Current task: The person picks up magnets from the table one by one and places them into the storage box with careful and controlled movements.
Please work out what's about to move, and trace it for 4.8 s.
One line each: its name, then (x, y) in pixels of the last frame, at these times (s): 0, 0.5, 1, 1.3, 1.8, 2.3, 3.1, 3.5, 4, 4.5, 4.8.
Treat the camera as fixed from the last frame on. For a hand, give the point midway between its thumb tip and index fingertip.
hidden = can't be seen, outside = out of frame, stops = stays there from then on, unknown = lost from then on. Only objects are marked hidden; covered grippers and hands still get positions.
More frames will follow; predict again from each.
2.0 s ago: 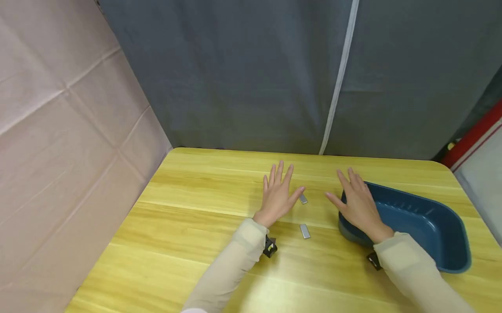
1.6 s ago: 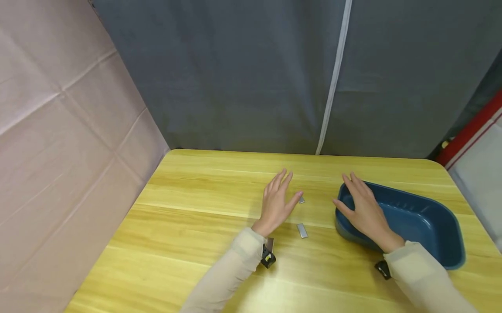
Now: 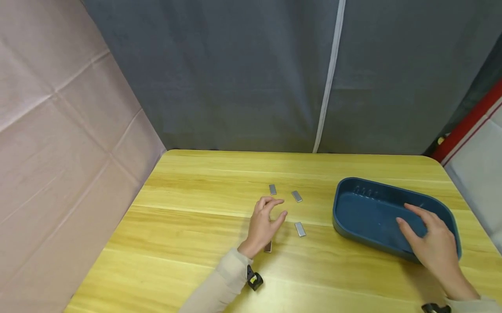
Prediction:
left hand: (286, 208) (281, 213) (276, 217) (276, 219) (274, 221) (273, 226) (274, 236) (272, 240) (271, 241) (272, 245) (271, 245)
right hand: (405, 213) (424, 226) (448, 236) (458, 242) (462, 247) (459, 243) (465, 247) stops

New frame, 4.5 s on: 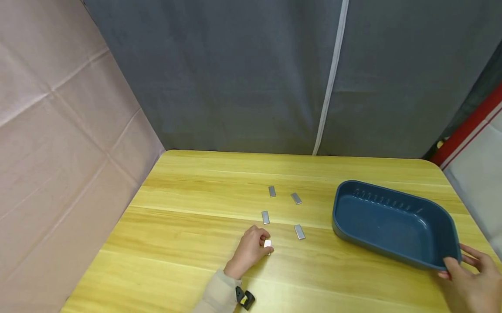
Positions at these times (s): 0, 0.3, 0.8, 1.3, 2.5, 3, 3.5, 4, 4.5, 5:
small silver rectangular magnet: (267, 246) (267, 245) (269, 245) (269, 246) (270, 245) (270, 246) (270, 242) (276, 238) (297, 239) (311, 230)
left hand: (271, 247) (270, 248) (272, 249) (271, 249) (272, 250) (271, 250) (272, 244) (278, 239) (297, 241) (313, 230)

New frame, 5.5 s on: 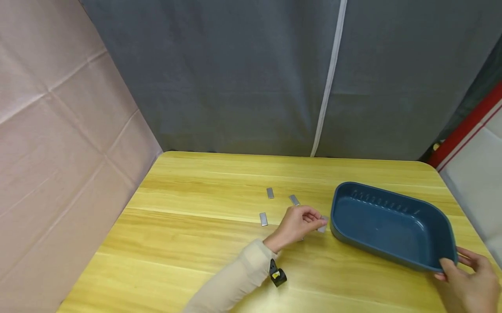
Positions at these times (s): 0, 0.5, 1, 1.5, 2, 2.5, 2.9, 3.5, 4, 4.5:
small silver rectangular magnet: (323, 224) (335, 222) (343, 217) (347, 209) (358, 213) (367, 215) (368, 216) (368, 218) (367, 218) (363, 222)
left hand: (326, 225) (337, 223) (345, 218) (348, 209) (358, 214) (370, 214) (371, 215) (370, 223) (368, 223) (365, 226)

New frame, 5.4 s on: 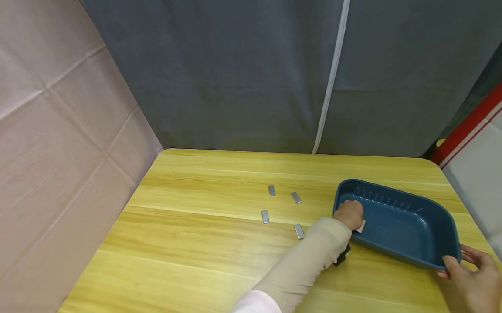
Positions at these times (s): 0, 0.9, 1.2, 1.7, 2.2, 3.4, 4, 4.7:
left hand: (362, 221) (363, 222) (364, 223) (370, 219) (372, 210) (349, 191) (328, 191) (295, 194)

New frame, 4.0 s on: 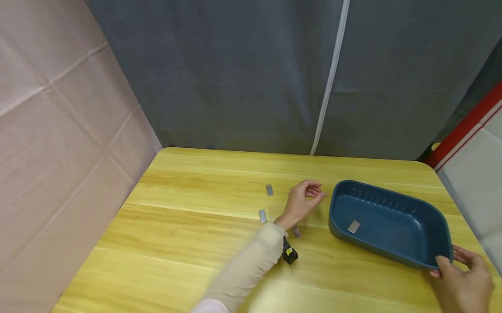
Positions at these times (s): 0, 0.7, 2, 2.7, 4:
left hand: (324, 191) (293, 194) (267, 204) (263, 209) (264, 217)

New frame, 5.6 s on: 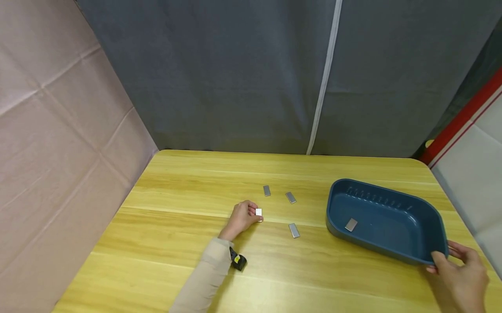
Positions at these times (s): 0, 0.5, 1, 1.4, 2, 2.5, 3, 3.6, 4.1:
small silver rectangular magnet: (259, 214) (261, 214) (262, 214) (265, 214) (275, 213) (289, 213) (300, 207) (315, 201) (325, 199)
left hand: (260, 216) (261, 215) (261, 217) (264, 215) (274, 214) (290, 212) (301, 207) (316, 200) (326, 198)

